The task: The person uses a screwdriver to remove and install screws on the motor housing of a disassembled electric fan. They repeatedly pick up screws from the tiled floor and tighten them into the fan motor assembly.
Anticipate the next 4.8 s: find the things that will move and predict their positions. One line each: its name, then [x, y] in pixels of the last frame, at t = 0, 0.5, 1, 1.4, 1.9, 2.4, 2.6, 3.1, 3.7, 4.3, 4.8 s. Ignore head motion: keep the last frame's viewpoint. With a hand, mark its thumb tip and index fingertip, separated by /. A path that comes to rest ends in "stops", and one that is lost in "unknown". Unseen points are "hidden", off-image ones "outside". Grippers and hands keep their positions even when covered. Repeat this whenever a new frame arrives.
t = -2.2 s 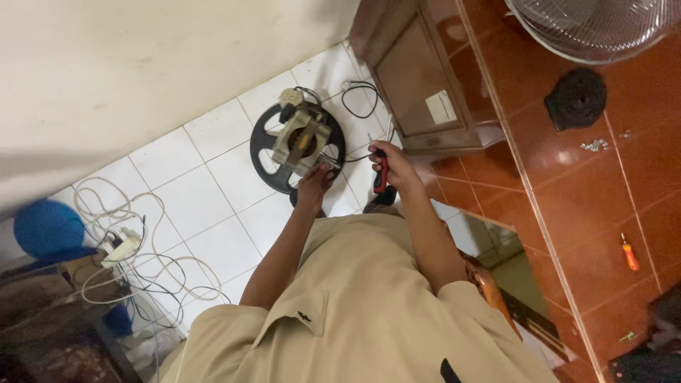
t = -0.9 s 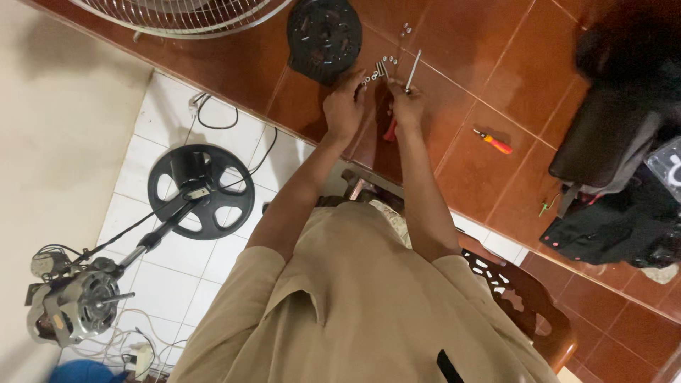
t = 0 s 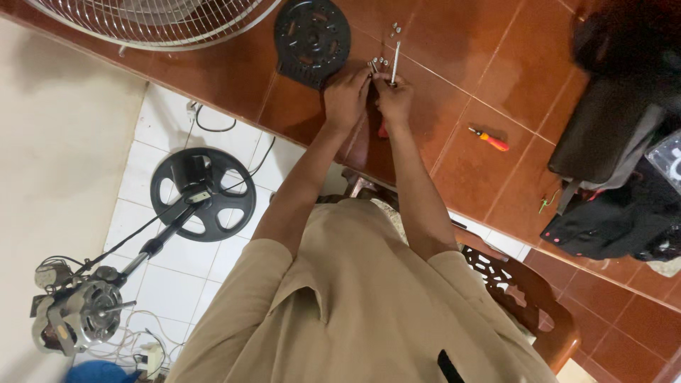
red and black screwdriver: [390, 89] [392, 89] [390, 90] [389, 95] [357, 99] [194, 237] [179, 264] [144, 296] [141, 272] [137, 298] [140, 294]
metal fan motor assembly: [77, 314] [77, 314] [77, 314] [77, 314] [77, 314] [77, 314] [77, 314] [59, 303] [56, 320] [63, 333] [54, 347]
bunch of long screws: [373, 67] [373, 68] [372, 70] [369, 72] [436, 45] stops
left hand: [367, 79]/[369, 68] [362, 79]/[365, 70] [363, 83]/[364, 69] [363, 86]/[359, 68] [328, 99]/[324, 86] [152, 256]/[148, 250] [141, 288]/[143, 277] [104, 306]/[111, 293] [58, 354]/[74, 345] [69, 374]/[71, 364] [114, 330]/[64, 381]
right hand: [377, 75]/[376, 77] [376, 75]/[376, 78] [373, 80]/[373, 81] [375, 84]/[374, 85] [344, 82]/[341, 81] [174, 241]/[174, 236] [158, 268]/[160, 263] [114, 298]/[125, 291] [114, 278]/[121, 269] [112, 314]/[114, 298] [110, 307]/[113, 295]

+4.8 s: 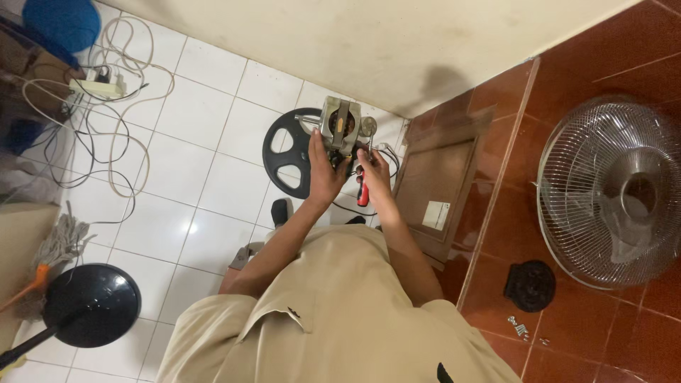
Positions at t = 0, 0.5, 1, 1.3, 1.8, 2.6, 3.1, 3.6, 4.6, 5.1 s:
metal fan motor assembly: [340, 122] [350, 115] [349, 111] [344, 113] [324, 107] [331, 104] [332, 106] [333, 108] [336, 109] [339, 110]
left hand: [348, 159]/[316, 130] [339, 151]/[324, 107] [330, 145]/[335, 119] [330, 147]/[333, 134] [333, 158]/[326, 148] [332, 144]/[327, 138] [337, 143]/[332, 147] [337, 148]/[331, 150] [340, 149]/[333, 155] [345, 149]/[335, 152]
right hand: [359, 152]/[358, 149] [355, 153]/[357, 147] [356, 158]/[351, 151] [368, 166]/[361, 158] [359, 167]/[368, 153] [368, 178]/[365, 164] [367, 178]/[363, 163] [371, 178]/[366, 162] [377, 175]/[374, 154] [378, 175]/[376, 154]

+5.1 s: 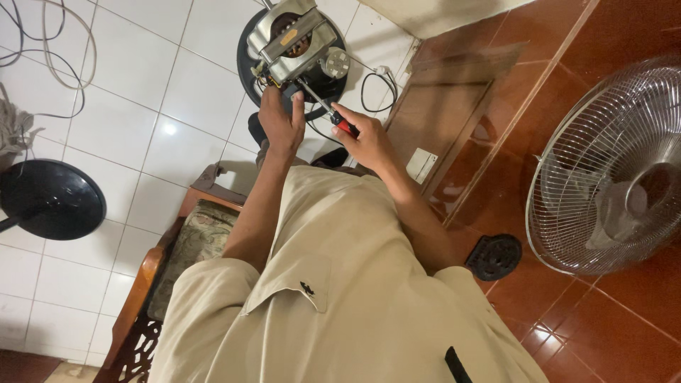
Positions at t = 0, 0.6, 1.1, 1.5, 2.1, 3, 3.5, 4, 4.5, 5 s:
red and black screwdriver: [333, 114] [330, 125] [335, 122] [340, 126] [343, 122] [347, 128] [351, 126] [353, 121] [350, 126] [348, 127]
metal fan motor assembly: [292, 38] [297, 39] [302, 36] [309, 43] [317, 45] [331, 35] [334, 36] [345, 35] stops
small black capacitor: [291, 90] [293, 92] [295, 89] [301, 94] [307, 97] [317, 86] [318, 87] [324, 85] stops
left hand: [298, 93]/[285, 95] [302, 93]/[290, 91] [307, 92]/[295, 90] [309, 98]/[299, 96] [316, 101]/[305, 102] [324, 90]/[313, 90] [324, 92]/[314, 93] [330, 92]/[321, 89] stops
right hand: [334, 131]/[335, 104] [332, 128]/[332, 125] [344, 119]/[338, 126] [340, 132]/[341, 125] [348, 131]/[343, 116] [349, 140]/[357, 115] [361, 120]/[351, 120] [348, 129]/[358, 129] [356, 138]/[357, 126] [351, 136]/[351, 126]

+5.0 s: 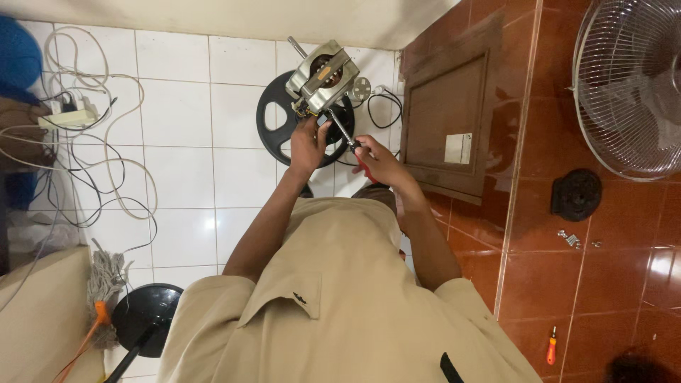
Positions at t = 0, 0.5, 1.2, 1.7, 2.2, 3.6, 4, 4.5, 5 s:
red and black screwdriver: [353, 145] [358, 148] [364, 143] [362, 141] [361, 138] [366, 144] [364, 146] [363, 154] [365, 153]
metal fan motor assembly: [323, 76] [327, 77] [330, 73] [328, 69] [328, 67] [334, 79] [334, 79] [337, 81] [340, 83]
left hand: [329, 122]/[320, 126] [333, 123]/[323, 126] [332, 121]/[322, 120] [331, 118]/[322, 120] [331, 116]/[321, 122] [337, 128]/[326, 131] [337, 128]/[324, 134] [339, 129]/[326, 133] [340, 132]/[328, 136]
right hand: [358, 151]/[355, 143] [362, 142]/[354, 159] [366, 147]/[365, 149] [360, 138]/[362, 149] [367, 140]/[362, 147] [367, 151]/[375, 143] [360, 158]/[373, 142] [365, 161]/[365, 152] [364, 154]/[361, 152]

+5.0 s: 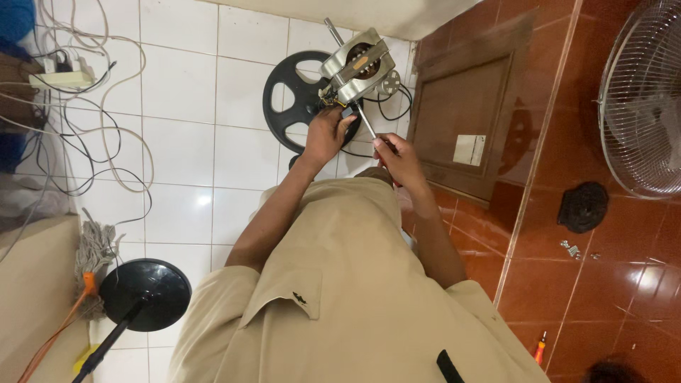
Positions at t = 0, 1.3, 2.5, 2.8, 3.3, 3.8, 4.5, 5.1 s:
red and black screwdriver: [377, 141] [375, 139] [379, 139] [398, 132] [388, 123] [383, 125] stops
metal fan motor assembly: [359, 65] [363, 63] [371, 68] [372, 68] [372, 66] [372, 62] [372, 66] [374, 69]
small black capacitor: [347, 112] [350, 117] [356, 121] [357, 127] [362, 128] [363, 127] [363, 131] [359, 125]
left hand: [354, 118]/[341, 120] [353, 123]/[345, 122] [353, 122]/[344, 135] [354, 126]/[345, 139] [359, 129]/[357, 138] [359, 130]/[363, 139] [360, 132]/[355, 139] [371, 143]/[374, 125]
right hand: [376, 143]/[373, 141] [367, 147]/[370, 148] [366, 148]/[373, 153] [381, 132]/[381, 123] [372, 118]/[371, 117] [369, 121]/[367, 121] [370, 127]/[368, 124] [374, 127]/[370, 121]

